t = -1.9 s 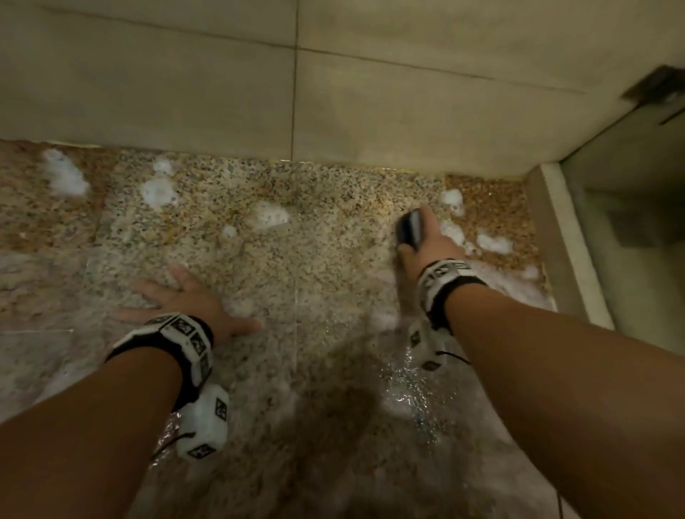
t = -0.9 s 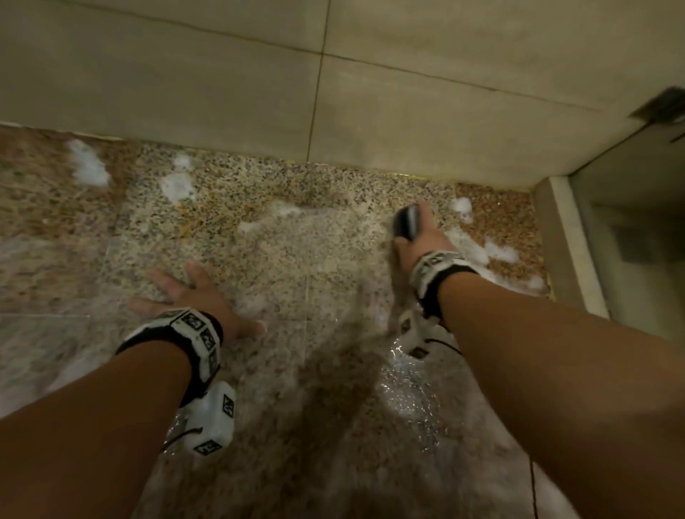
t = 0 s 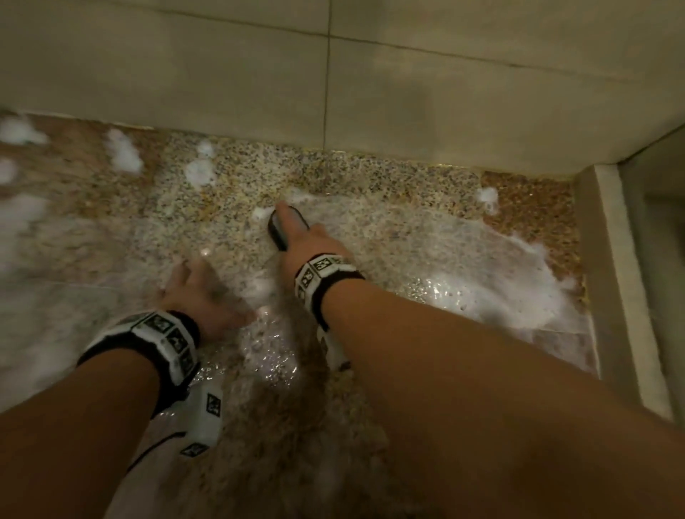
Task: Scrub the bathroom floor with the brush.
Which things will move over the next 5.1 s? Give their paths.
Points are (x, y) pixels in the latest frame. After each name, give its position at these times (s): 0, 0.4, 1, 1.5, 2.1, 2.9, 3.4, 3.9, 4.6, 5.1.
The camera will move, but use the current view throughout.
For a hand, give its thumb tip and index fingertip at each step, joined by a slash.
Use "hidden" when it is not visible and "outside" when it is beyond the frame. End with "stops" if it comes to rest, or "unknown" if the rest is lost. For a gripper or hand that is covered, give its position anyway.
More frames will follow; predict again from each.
dark blue and gray scrub brush: (288, 229) (307, 217) (385, 210) (555, 296) (525, 233) (501, 249) (572, 246) (577, 275) (473, 203) (485, 180)
left hand: (254, 314)/(201, 259) (249, 335)/(184, 298) (355, 272)/(297, 223) (413, 311)/(371, 231) (417, 311)/(370, 227) (416, 312)/(370, 227) (427, 312)/(372, 226) (445, 300)/(372, 224) (452, 294)/(371, 221) (449, 293)/(369, 220)
right hand: (304, 246)/(281, 199) (322, 242)/(299, 187) (389, 235)/(390, 180) (544, 313)/(585, 272) (519, 246)/(546, 208) (495, 262)/(511, 218) (565, 258)/(603, 223) (566, 289)/(605, 250) (469, 218)/(477, 174) (484, 194)/(498, 159)

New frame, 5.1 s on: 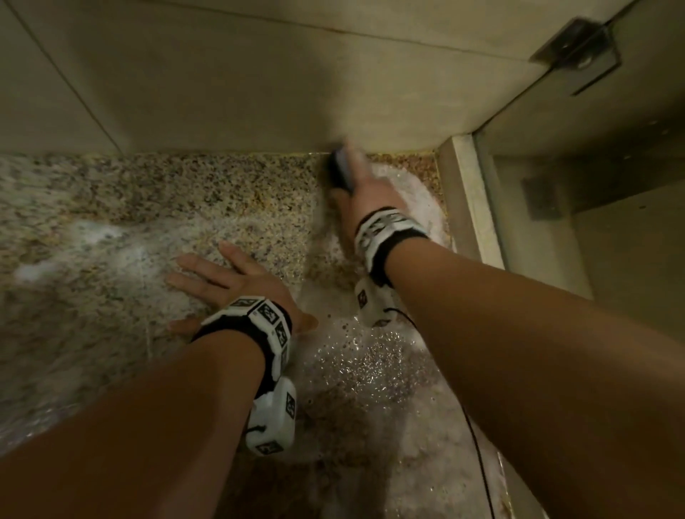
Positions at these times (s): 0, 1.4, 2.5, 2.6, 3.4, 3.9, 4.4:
dark blue and gray scrub brush: (344, 171) (454, 273) (414, 168) (343, 165) (404, 179) (337, 164) (335, 162)
right hand: (346, 188)/(353, 144) (459, 288)/(450, 245) (398, 181)/(420, 155) (339, 183)/(354, 147) (399, 195)/(412, 146) (345, 182)/(356, 150) (326, 179)/(348, 157)

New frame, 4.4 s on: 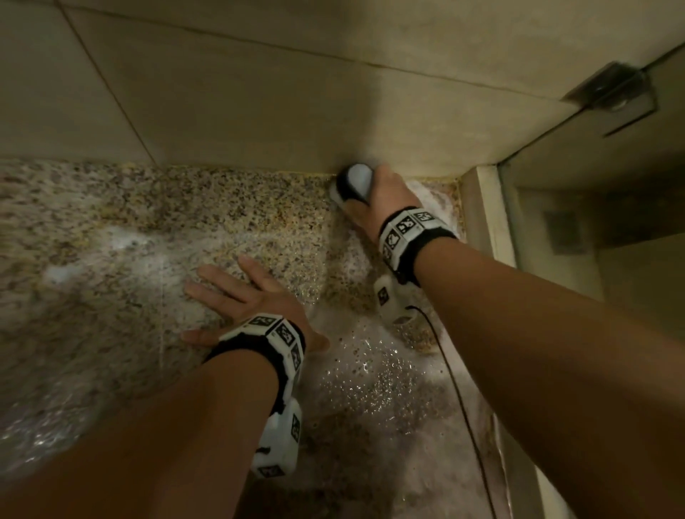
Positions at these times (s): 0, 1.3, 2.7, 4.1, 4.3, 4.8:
dark blue and gray scrub brush: (359, 184) (452, 183) (467, 277) (274, 323) (400, 319) (330, 285)
left hand: (342, 333)/(227, 260) (339, 337)/(230, 259) (334, 341)/(232, 261) (215, 322)/(135, 275) (253, 327)/(178, 270) (191, 337)/(106, 285)
right hand: (348, 200)/(371, 180) (453, 190)/(476, 175) (447, 293)/(460, 267) (273, 341)/(291, 306) (380, 333)/(392, 311) (310, 299)/(350, 281)

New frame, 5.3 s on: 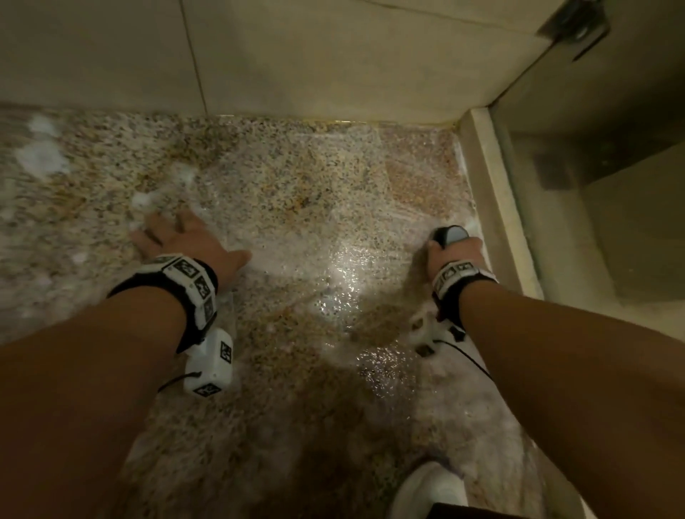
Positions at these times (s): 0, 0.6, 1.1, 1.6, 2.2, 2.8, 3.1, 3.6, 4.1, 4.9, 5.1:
dark blue and gray scrub brush: (452, 240) (178, 302) (125, 243) (353, 200) (469, 250) (380, 180) (205, 208) (240, 124) (174, 263) (231, 121) (185, 131)
left hand: (248, 252)/(176, 212) (103, 266)/(62, 254) (35, 290)/outside (147, 255)/(94, 237) (200, 244)/(151, 220) (125, 258)/(27, 245) (123, 267)/(6, 245) (123, 272)/outside (119, 264)/outside (112, 270)/outside (125, 273)/outside
right hand: (433, 242)/(471, 246) (183, 313)/(194, 285) (120, 260)/(142, 223) (338, 212)/(375, 192) (437, 250)/(468, 251) (351, 190)/(380, 179) (196, 229)/(219, 203) (208, 133)/(250, 124) (174, 283)/(189, 251) (218, 139)/(249, 115) (173, 148)/(197, 127)

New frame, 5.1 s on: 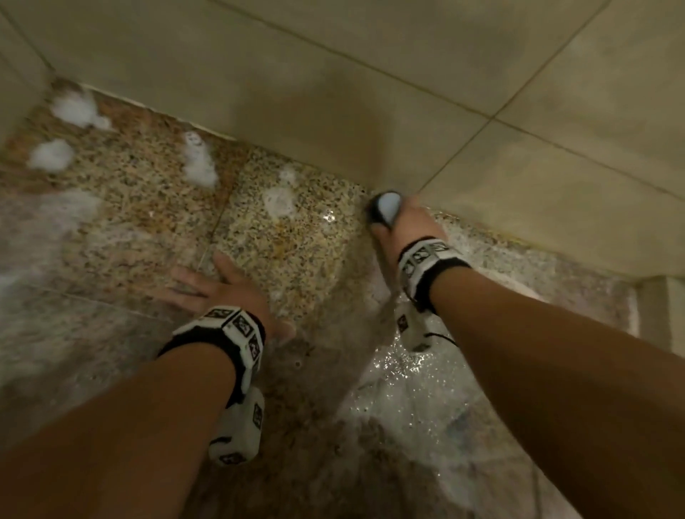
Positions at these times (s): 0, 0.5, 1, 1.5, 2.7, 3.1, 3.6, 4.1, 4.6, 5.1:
dark blue and gray scrub brush: (387, 210) (424, 212) (383, 200) (387, 201) (405, 210) (355, 244) (315, 272) (254, 317) (222, 312) (264, 226)
right hand: (374, 223)/(396, 207) (411, 227)/(435, 205) (376, 217)/(393, 191) (379, 216)/(397, 194) (384, 211)/(411, 209) (342, 258)/(366, 238) (307, 291)/(328, 262) (249, 330)/(270, 297) (221, 328)/(240, 292) (252, 243)/(282, 216)

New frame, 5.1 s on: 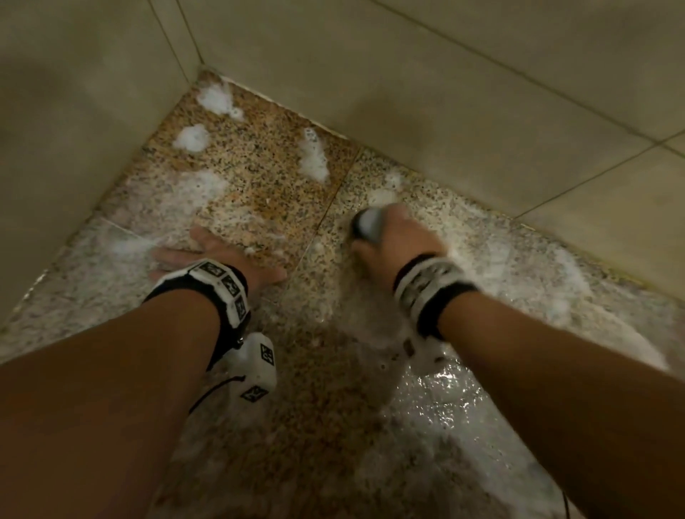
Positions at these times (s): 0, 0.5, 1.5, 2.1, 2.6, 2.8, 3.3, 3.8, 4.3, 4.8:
dark blue and gray scrub brush: (370, 227) (393, 190) (393, 186) (399, 178) (426, 186) (317, 243) (395, 245) (390, 210) (352, 181) (359, 183)
left hand: (287, 268)/(189, 228) (290, 265)/(187, 226) (288, 267)/(188, 226) (287, 264)/(190, 225) (284, 264)/(188, 226) (287, 267)/(188, 227) (296, 268)/(195, 231) (289, 266)/(188, 230) (262, 299)/(194, 246) (214, 319)/(131, 268)
right hand: (358, 242)/(387, 219) (375, 203)/(407, 181) (378, 200)/(404, 181) (379, 187)/(407, 178) (407, 196)/(425, 186) (313, 255)/(333, 231) (378, 255)/(409, 245) (374, 224)/(405, 207) (339, 197)/(361, 159) (356, 202)/(374, 165)

